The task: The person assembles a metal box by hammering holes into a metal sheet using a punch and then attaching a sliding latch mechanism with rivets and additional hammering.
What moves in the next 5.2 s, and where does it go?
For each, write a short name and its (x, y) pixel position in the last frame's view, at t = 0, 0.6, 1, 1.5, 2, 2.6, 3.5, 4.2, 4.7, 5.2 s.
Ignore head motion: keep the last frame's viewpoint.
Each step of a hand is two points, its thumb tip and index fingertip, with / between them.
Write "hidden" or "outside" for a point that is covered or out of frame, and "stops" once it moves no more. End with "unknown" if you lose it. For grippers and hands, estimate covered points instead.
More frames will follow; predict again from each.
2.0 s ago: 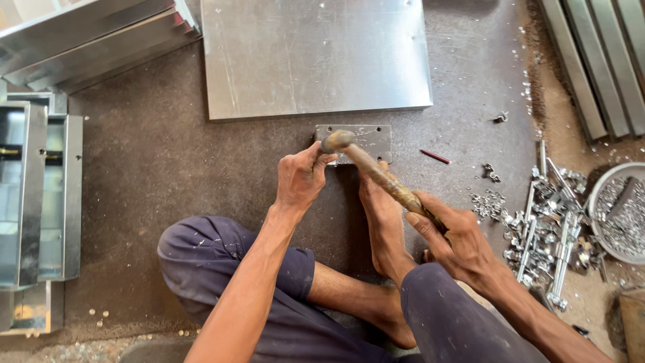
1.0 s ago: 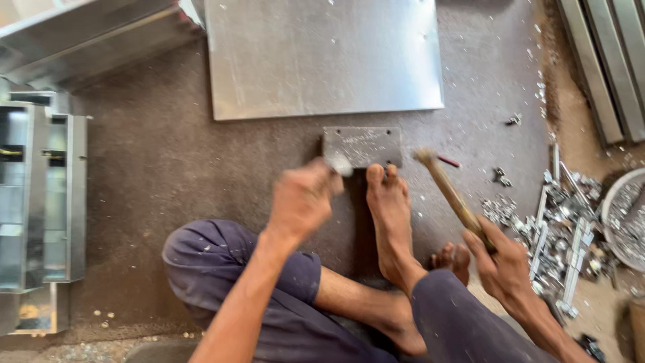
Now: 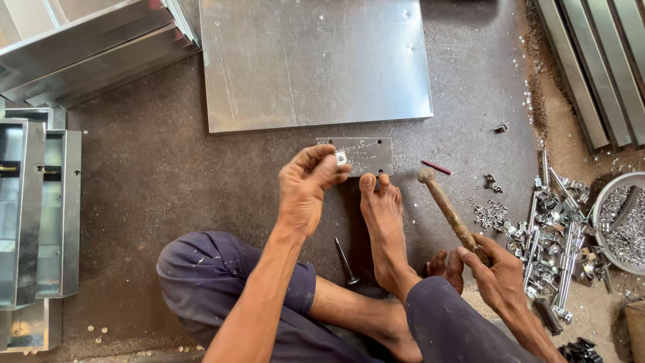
wooden-handled hammer: (453, 217) (405, 201) (400, 197) (417, 210) (412, 201) (411, 203) (402, 201) (391, 198) (373, 202) (372, 190)
small square latch catch: (341, 157) (347, 169) (350, 165) (351, 169) (348, 178) (338, 178) (323, 178) (327, 177) (329, 171) (331, 168)
left hand: (331, 160)/(332, 150) (344, 175)/(343, 169) (342, 169)/(343, 164) (351, 174)/(345, 166) (335, 168)/(339, 159) (334, 208)/(333, 191) (311, 175)/(313, 165) (317, 182)/(315, 170) (323, 191)/(318, 169) (329, 193)/(319, 169)
right hand: (464, 252)/(471, 239) (421, 240)/(421, 222) (417, 233)/(418, 209) (435, 244)/(432, 224) (430, 240)/(425, 222) (431, 240)/(428, 222) (424, 235)/(420, 218) (415, 233)/(412, 216) (399, 231)/(398, 212) (401, 219)/(398, 198)

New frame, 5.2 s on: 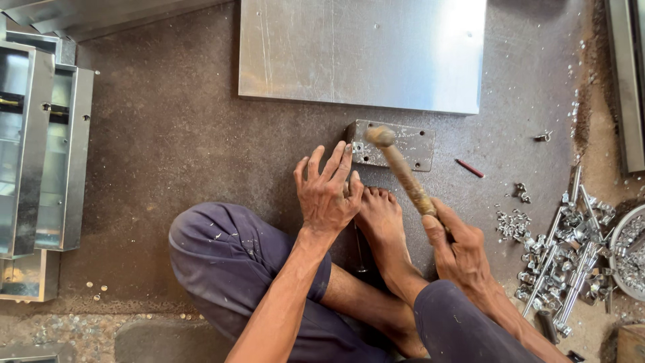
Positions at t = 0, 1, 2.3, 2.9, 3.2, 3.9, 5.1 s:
wooden-handled hammer: (410, 184) (437, 207) hidden (486, 232) stops
rectangular sheet metal panel: (361, 40) (361, 40) (418, 85) (445, 4) (439, 33) (401, 96) (393, 87)
small square latch catch: (355, 148) (356, 150) (350, 227) (350, 227) (350, 227) (350, 227) (458, 207)
small steel saddle bracket: (542, 136) (542, 136) (542, 136) (542, 136) (542, 136) (542, 136) (575, 165)
left hand: (353, 175)/(347, 148) (362, 161)/(348, 145) (353, 145)/(390, 115) outside (348, 19)/(342, 27) (329, 144)/(353, 113) (465, 218)/(468, 188)
right hand: (427, 218)/(426, 195) (457, 242)/(459, 223) (430, 134)/(442, 124) outside outside/(582, 46) (468, 167)/(489, 146) (582, 169)/(585, 158)

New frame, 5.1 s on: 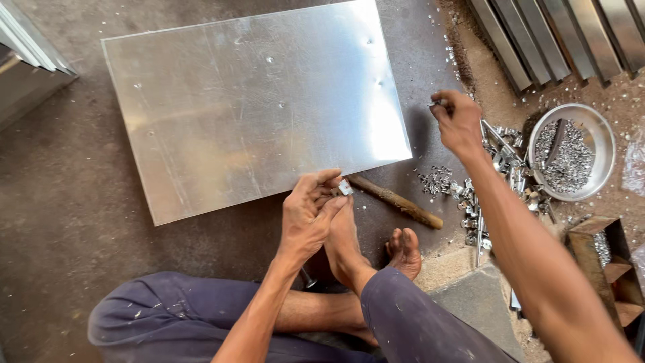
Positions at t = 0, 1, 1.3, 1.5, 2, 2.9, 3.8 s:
small square latch catch: (345, 188) (270, 139) (257, 116) (257, 116) (257, 116) hidden hidden
sliding latch bolt with hasp: hidden hidden (523, 148) (366, 138) (299, 125) (303, 191) (262, 149)
small steel saddle bracket: (435, 104) (275, 107) (275, 107) (275, 107) (275, 107) (295, 137) (276, 135)
small steel saddle bracket: hidden hidden (248, 135) (246, 152) (247, 157) (301, 207) (237, 156)
left hand: (345, 198)/(337, 171) (269, 144)/(252, 122) (246, 144)/(232, 123) (250, 154)/(245, 138) (253, 156)/(243, 140) (282, 129)/(283, 116) (260, 198)/(245, 182)
right hand: (440, 106)/(438, 95) (480, 216)/(490, 214) (517, 187)/(509, 187) (378, 167)/(371, 165) (308, 152)/(300, 151) (335, 184)/(322, 185) (289, 177)/(272, 170)

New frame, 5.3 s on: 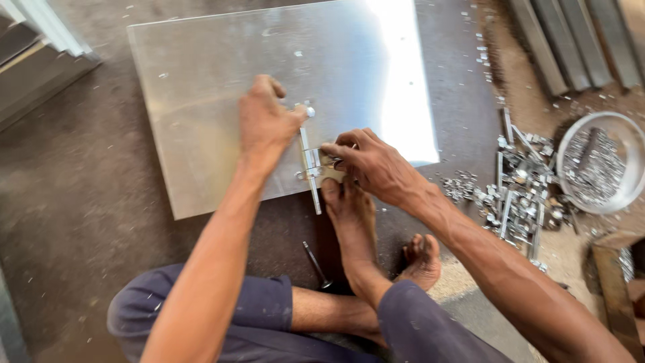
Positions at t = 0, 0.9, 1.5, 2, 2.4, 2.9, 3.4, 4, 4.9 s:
short red pencil: hidden hidden hidden hidden hidden hidden (333, 174) (329, 173) (308, 176)
left hand: (306, 109)/(283, 96) (207, 152)/(159, 135) (221, 154)/(209, 134) (314, 165)/(289, 96) (314, 160)/(287, 92) (312, 167)/(293, 101) (311, 175)/(291, 106) stops
right hand: (359, 177)/(331, 151) (411, 200)/(418, 167) (419, 182)/(411, 167) (402, 181)/(407, 169) (408, 186)/(420, 152) (467, 124)/(468, 113) (328, 183)/(326, 166) (326, 182)/(324, 166) (311, 188)/(303, 175)

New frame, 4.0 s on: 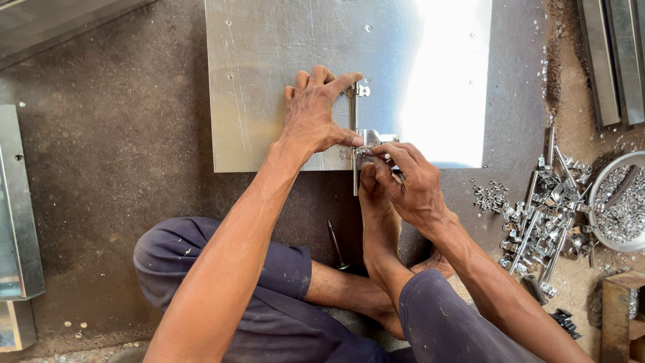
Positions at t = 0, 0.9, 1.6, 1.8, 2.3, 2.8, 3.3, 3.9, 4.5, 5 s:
short red pencil: (381, 156) (360, 155) (393, 89) (383, 82) (369, 83) (426, 89) (372, 129) (404, 144) (405, 134) (429, 159)
sliding latch bolt with hasp: (357, 138) (357, 137) (358, 136) (358, 135) (357, 136) (358, 136) (353, 135) (358, 132) (361, 127) (307, 198)
left hand: (361, 153)/(360, 78) (359, 150)/(360, 78) (361, 150)/(361, 77) (359, 149)/(360, 77) (361, 148)/(355, 69) (364, 147)/(352, 77) (349, 114)/(342, 107) (380, 149)/(380, 129) (381, 148)/(381, 132) (360, 136)/(357, 92)
right hand: (376, 165)/(377, 148) (359, 167)/(355, 152) (394, 92)/(395, 88) (383, 83)/(382, 75) (371, 86)/(370, 82) (414, 98)/(408, 96) (388, 134)/(375, 140) (403, 150)/(404, 139) (404, 139)/(404, 129) (438, 166)/(439, 168)

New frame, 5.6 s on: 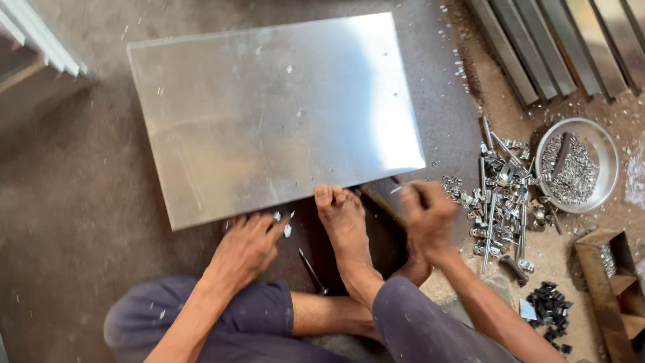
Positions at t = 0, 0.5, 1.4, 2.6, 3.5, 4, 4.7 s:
wooden-handled hammer: (385, 208) (385, 208) (385, 208) (390, 210) (377, 205) (385, 210) (450, 111)
round-headed steel punch: (312, 271) (312, 271) (312, 271) hidden (294, 172) (302, 179) (297, 176)
left hand: (273, 247)/(286, 218) (215, 189)/(241, 201) (296, 252)/(285, 232) (309, 293)/(317, 274) (298, 177)/(295, 167) (300, 186)/(300, 170) (299, 186)/(303, 173)
right hand: (405, 185)/(406, 182) (427, 158)/(415, 159) (404, 182)/(405, 180) (416, 247)/(414, 224) (399, 239)/(393, 215) (413, 248)/(404, 222) (427, 155)/(443, 166)

